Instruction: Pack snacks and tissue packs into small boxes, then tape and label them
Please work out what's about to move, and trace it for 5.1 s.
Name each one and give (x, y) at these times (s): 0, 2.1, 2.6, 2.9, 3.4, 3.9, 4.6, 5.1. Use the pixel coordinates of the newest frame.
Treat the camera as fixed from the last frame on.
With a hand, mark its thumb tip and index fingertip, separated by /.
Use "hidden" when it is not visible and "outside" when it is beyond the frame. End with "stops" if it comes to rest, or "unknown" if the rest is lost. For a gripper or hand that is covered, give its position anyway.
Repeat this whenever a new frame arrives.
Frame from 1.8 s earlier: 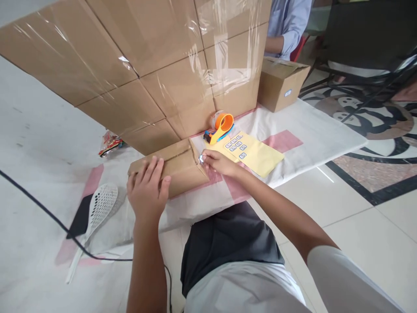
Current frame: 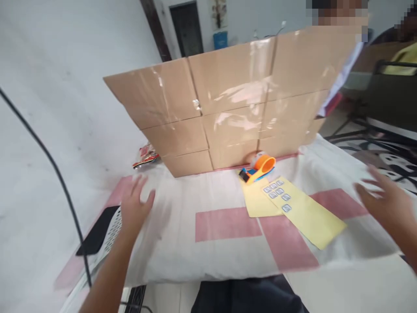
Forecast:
small cardboard box: hidden hidden (189, 228) (188, 228) (189, 216) (203, 209) (207, 215) (200, 218)
orange and blue tape dispenser: (258, 167) (258, 167) (258, 167) (258, 167) (258, 167) (257, 169) (267, 196) (326, 232)
red and clear snack bag: (146, 156) hidden (199, 213) (197, 209) (188, 198) hidden hidden hidden

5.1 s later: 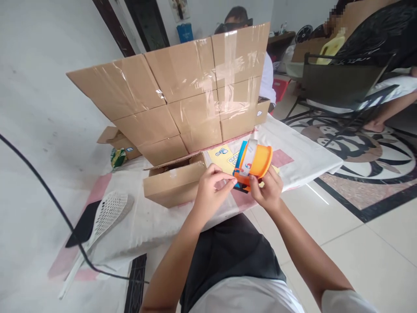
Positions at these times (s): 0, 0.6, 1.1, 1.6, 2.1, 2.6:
orange and blue tape dispenser: (251, 163) (256, 151) (256, 149) (230, 142) stops
left hand: (237, 181)/(237, 181) (243, 181)/(242, 178) (235, 185)/(229, 187) (217, 187)/(206, 192) (170, 171)/(169, 160) (169, 183)/(179, 178)
right hand: (253, 175)/(253, 181) (258, 157)/(260, 166) (260, 141)/(255, 150) (221, 177)/(221, 174) (178, 154)/(180, 159) (177, 165)/(178, 155)

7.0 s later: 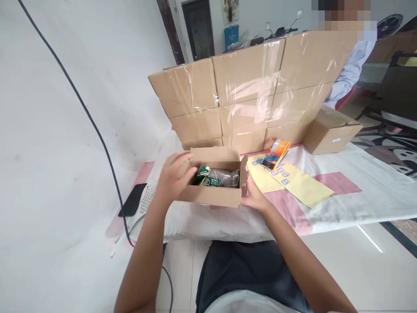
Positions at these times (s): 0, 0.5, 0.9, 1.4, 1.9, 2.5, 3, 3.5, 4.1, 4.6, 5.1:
orange and blue tape dispenser: (276, 154) (276, 154) (276, 154) (280, 162) (312, 176) (317, 177) (313, 179) (316, 169) (278, 159) stops
left hand: (194, 168)/(191, 154) (193, 180)/(179, 164) (201, 184)/(208, 175) (249, 176)/(248, 169) (292, 195)/(290, 198) (301, 192)/(300, 186) (297, 197)/(280, 181) (280, 203)/(269, 201) (262, 198)/(245, 198) (242, 210)/(231, 200) (215, 203)/(204, 193)
right hand: (230, 200)/(239, 164) (231, 188)/(234, 163) (255, 173)/(252, 158) (281, 163)/(282, 169) (313, 186)/(321, 202) (320, 186)/(327, 201) (318, 183)/(323, 196) (335, 160)/(330, 174) (277, 192)/(273, 192) (241, 203)/(238, 198) (230, 188)/(229, 192)

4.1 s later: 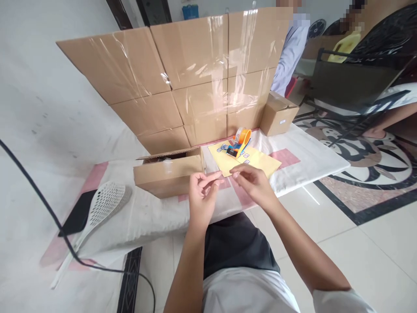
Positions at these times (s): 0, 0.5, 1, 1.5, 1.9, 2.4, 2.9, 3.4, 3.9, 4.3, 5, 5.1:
yellow label sheet: (259, 161) (259, 161) (259, 161) (259, 161) (259, 161) (259, 161) (258, 167) (283, 195) (263, 201) (259, 200) (260, 182) (256, 165)
small blue and white label: hidden hidden hidden hidden hidden hidden hidden hidden (274, 170) (257, 178) (222, 173) (219, 173)
left hand: (220, 180)/(205, 183) (202, 195)/(190, 188) (174, 194)/(162, 186) (162, 171)/(161, 156) (165, 175)/(174, 167) (174, 178)/(177, 164) (246, 179)/(243, 171) (256, 210)/(261, 185) (247, 196)/(247, 200) (256, 186)/(256, 174) (218, 176)/(222, 168) (214, 179)/(216, 170)
right hand: (233, 172)/(232, 173) (199, 189)/(196, 185) (187, 176)/(186, 180) (169, 159)/(165, 161) (182, 147)/(191, 121) (225, 172)/(228, 149) (272, 173)/(274, 172) (291, 202)/(296, 203) (284, 179)/(272, 183) (268, 181)/(258, 193) (276, 160)/(275, 169) (273, 150)/(271, 155)

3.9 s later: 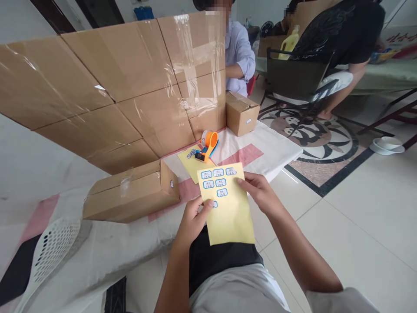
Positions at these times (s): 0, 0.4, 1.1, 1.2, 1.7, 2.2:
yellow label sheet: (225, 203) (216, 206) (226, 182) (222, 166) (218, 165) (218, 165)
small blue and white label: (231, 171) (216, 182) (177, 186) (175, 186) (176, 201) (178, 201)
left hand: (213, 201)/(216, 203) (217, 190)/(214, 179) (172, 190)/(178, 180) (168, 195)/(172, 184) (177, 205)/(161, 190) (180, 211)/(170, 198)
right hand: (238, 179)/(232, 183) (223, 184)/(219, 198) (238, 158)/(238, 167) (235, 148)/(235, 153) (174, 211)/(177, 212) (180, 204)/(184, 208)

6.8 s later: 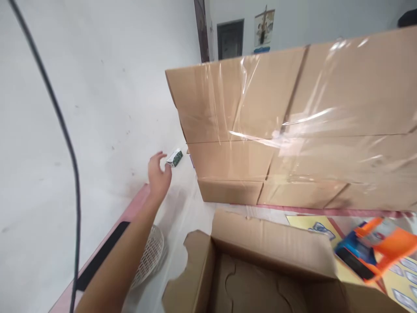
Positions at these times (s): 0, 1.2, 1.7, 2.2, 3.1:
small tissue pack: (174, 157) outside hidden hidden hidden
left hand: (168, 170)/(166, 161) outside/(237, 292) outside/(179, 271) outside/(243, 312) unknown

